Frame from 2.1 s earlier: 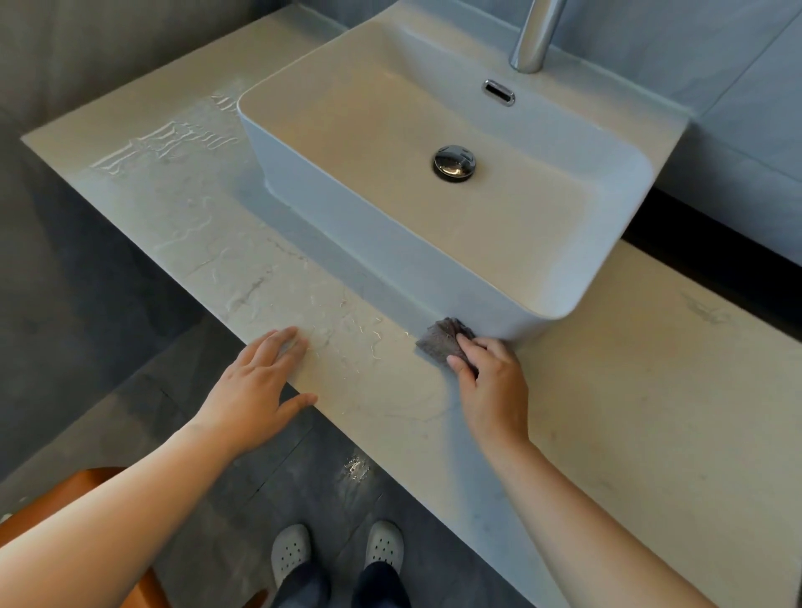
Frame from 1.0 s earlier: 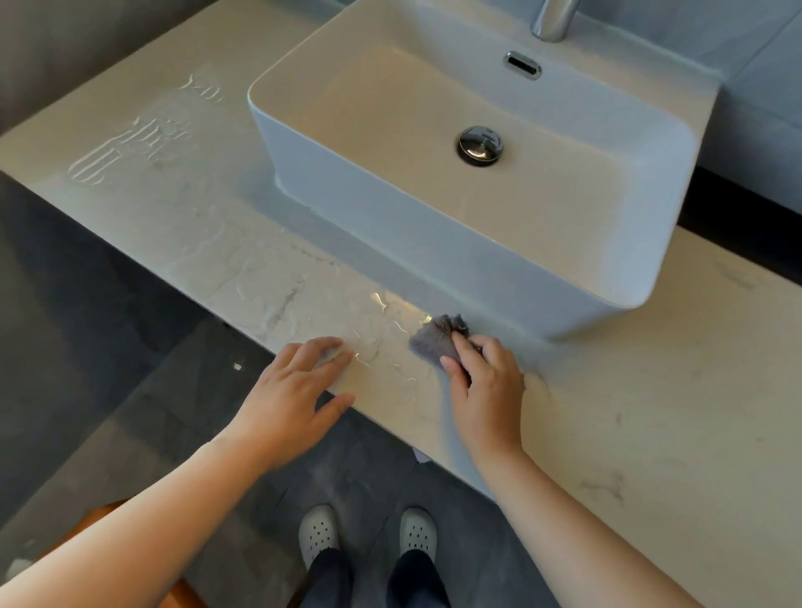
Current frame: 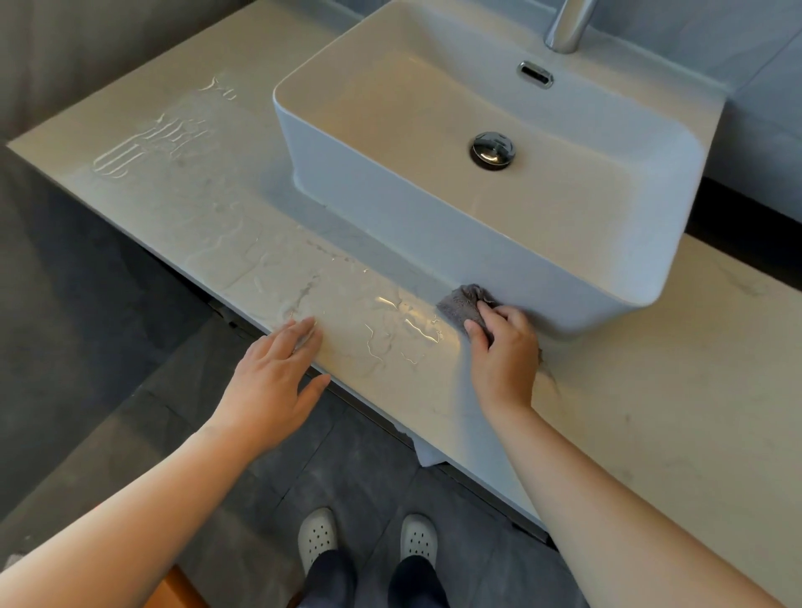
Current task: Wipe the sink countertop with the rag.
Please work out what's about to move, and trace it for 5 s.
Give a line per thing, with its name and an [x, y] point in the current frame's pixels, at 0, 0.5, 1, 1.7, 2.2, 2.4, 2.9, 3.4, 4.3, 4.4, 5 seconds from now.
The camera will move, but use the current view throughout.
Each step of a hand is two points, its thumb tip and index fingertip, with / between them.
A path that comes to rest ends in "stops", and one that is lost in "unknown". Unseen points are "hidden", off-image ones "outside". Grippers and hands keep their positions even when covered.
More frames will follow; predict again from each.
gray rag: [471, 311] [417, 328] [433, 303] [397, 302] [355, 356] [421, 288] [413, 273] [380, 264] [388, 264] [398, 263] [350, 253]
left hand: [329, 372]/[317, 331] [322, 367]/[318, 336] [303, 340]/[293, 294] [296, 336]/[292, 296] [288, 338]/[293, 295] [292, 341]/[294, 297] [295, 339]/[294, 293] [298, 332]/[294, 294] [257, 310]/[243, 261] [254, 303]/[240, 253] [236, 297]/[226, 256]
right hand: [472, 324]/[482, 303] [424, 344]/[430, 323] [437, 318]/[445, 296] [404, 317]/[410, 297] [363, 367]/[367, 338] [424, 301]/[436, 278] [414, 283]/[424, 267] [383, 280]/[392, 260] [395, 277]/[403, 256] [402, 277]/[410, 257] [350, 267]/[361, 250]

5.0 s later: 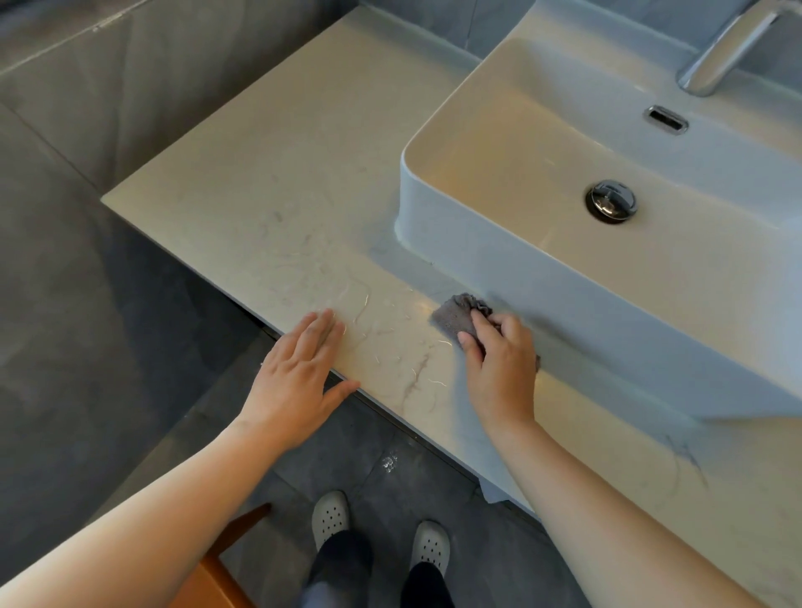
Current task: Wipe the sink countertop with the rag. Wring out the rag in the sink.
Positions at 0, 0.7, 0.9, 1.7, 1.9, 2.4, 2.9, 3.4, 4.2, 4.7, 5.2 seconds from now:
gray rag: [464, 320] [469, 316] [473, 305] [385, 352] [368, 359] [423, 276] [352, 340] [477, 303] [352, 313] [309, 366] [376, 259]
left hand: [358, 378]/[334, 323] [346, 370]/[339, 320] [343, 367]/[341, 319] [309, 325]/[302, 290] [292, 327]/[279, 281] [299, 341]/[283, 284] [296, 337]/[283, 281] [301, 331]/[285, 276] [279, 328]/[283, 276] [260, 324]/[271, 280] [352, 279]/[372, 214]
right hand: [466, 335]/[475, 316] [474, 332]/[482, 308] [476, 315]/[488, 297] [388, 367]/[396, 346] [374, 369]/[379, 345] [425, 290]/[436, 273] [358, 354]/[364, 333] [484, 312]/[493, 295] [356, 327]/[365, 309] [317, 366]/[318, 347] [388, 266]/[380, 245]

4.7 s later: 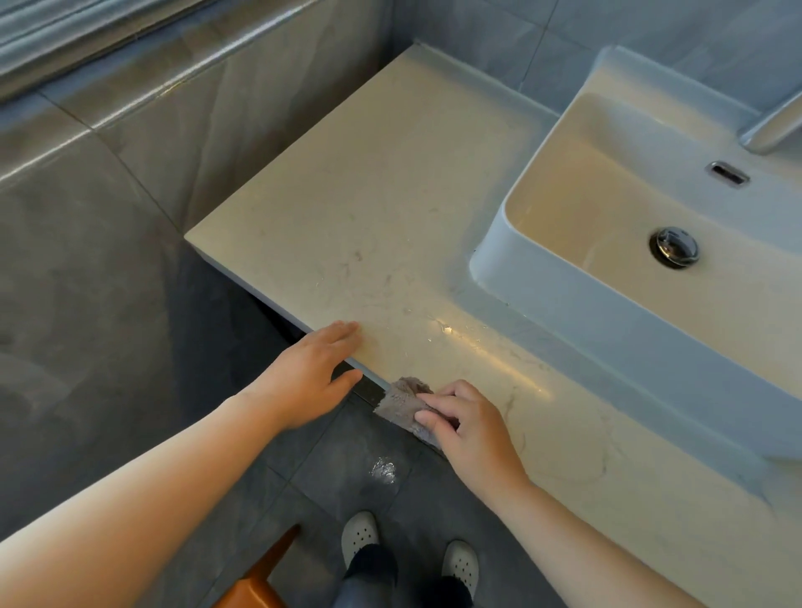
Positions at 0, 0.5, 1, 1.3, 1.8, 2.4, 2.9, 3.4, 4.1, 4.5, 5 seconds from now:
gray rag: [409, 407] [518, 323] [765, 189] outside [789, 205] outside [770, 216] [781, 212] outside [785, 225] [769, 240]
left hand: [362, 367]/[366, 322] [509, 346]/[504, 276] [722, 169]/[709, 178] [769, 193]/[734, 198] [784, 224]/[747, 194] outside/[759, 210] [769, 240]/[713, 219] outside/[775, 205] outside [783, 240]/[774, 223] [770, 238]/[759, 215]
right hand: [418, 409]/[414, 389] [529, 329]/[521, 310] outside/[788, 176] outside outside outside outside outside/[777, 231] outside outside/[801, 244] [777, 223]/[776, 250]

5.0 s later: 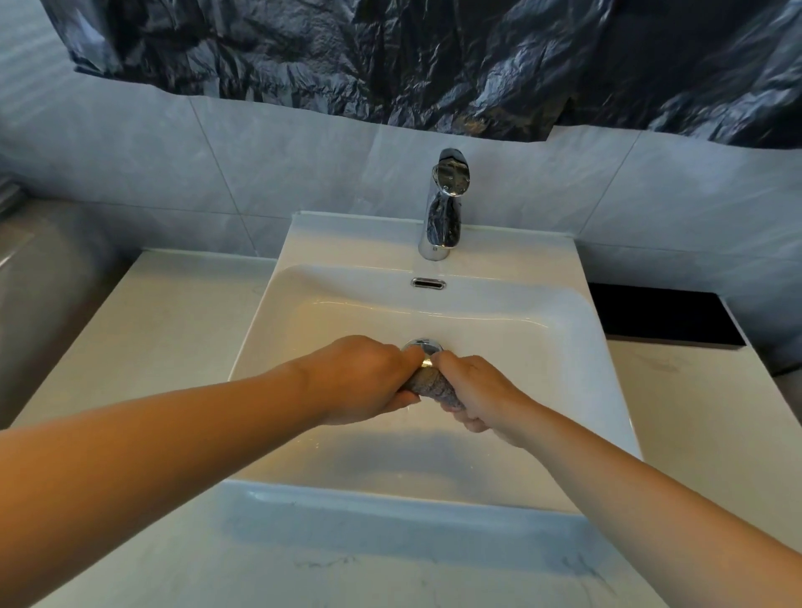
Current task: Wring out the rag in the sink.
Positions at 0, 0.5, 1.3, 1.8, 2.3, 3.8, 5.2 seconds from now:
gray rag: [431, 384] [436, 396] [431, 404] [446, 386] [429, 394] [453, 380] [32, 497]
left hand: [423, 391]/[415, 364] [429, 399]/[429, 424] [426, 404]/[410, 383] [443, 374]/[425, 391] [443, 388]/[451, 428] [454, 390]/[439, 393] [0, 472]/[23, 481]
right hand: [435, 360]/[441, 390] [472, 385]/[471, 335] [434, 391]/[447, 424] [484, 366]/[468, 340] [485, 340]/[459, 339] [485, 354]/[493, 348] [70, 422]/[77, 407]

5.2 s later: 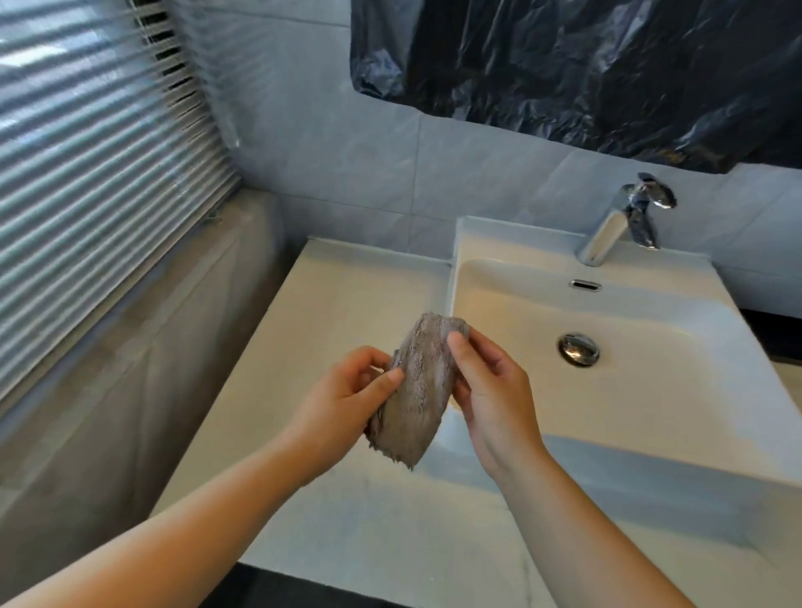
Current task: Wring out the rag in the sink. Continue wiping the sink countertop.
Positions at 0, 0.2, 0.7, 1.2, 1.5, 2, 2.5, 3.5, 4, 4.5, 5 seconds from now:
gray rag: [416, 389] [373, 389] [368, 333] [417, 280] [431, 249] [431, 263] [409, 265] [368, 268] [389, 250] [362, 267] [364, 245]
left hand: [400, 367]/[402, 378] [358, 357]/[357, 368] [346, 320]/[343, 341] [309, 305]/[305, 300] [316, 291]/[311, 275] [320, 284]/[312, 265] [321, 288]/[312, 267] [321, 287]/[313, 267] [321, 286]/[313, 268] [321, 285]/[313, 264] [291, 291]/[281, 278]
right hand: [449, 337]/[437, 331] [400, 359]/[383, 362] [387, 308]/[385, 297] [421, 265]/[421, 273] [434, 252]/[435, 240] [434, 266]/[438, 257] [407, 271]/[410, 264] [373, 277]/[368, 269] [393, 254]/[390, 247] [367, 274]/[364, 265] [368, 252]/[366, 242]

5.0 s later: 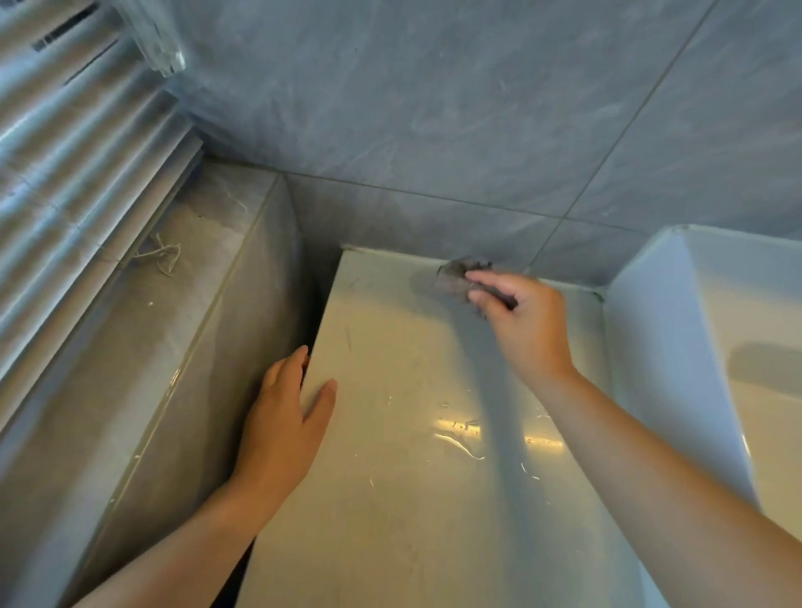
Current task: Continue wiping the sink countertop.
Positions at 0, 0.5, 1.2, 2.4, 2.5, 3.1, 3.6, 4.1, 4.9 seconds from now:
gray rag: [464, 281] [421, 296] [411, 262] [350, 258] [349, 257] [323, 326] [330, 303] [340, 347] [355, 362]
left hand: [330, 381]/[305, 344] [332, 375]/[322, 354] [330, 372]/[319, 355] [333, 373]/[318, 355] [331, 372]/[317, 356] [314, 404]/[299, 381] [312, 426]/[309, 413] [319, 468]/[290, 419] [321, 479]/[302, 429]
right hand: [472, 296]/[467, 274] [431, 311]/[424, 295] [421, 270]/[413, 255] [360, 264]/[354, 249] [358, 264]/[351, 252] [339, 335]/[325, 324] [345, 318]/[335, 304] [360, 350]/[344, 335] [376, 366]/[361, 350]

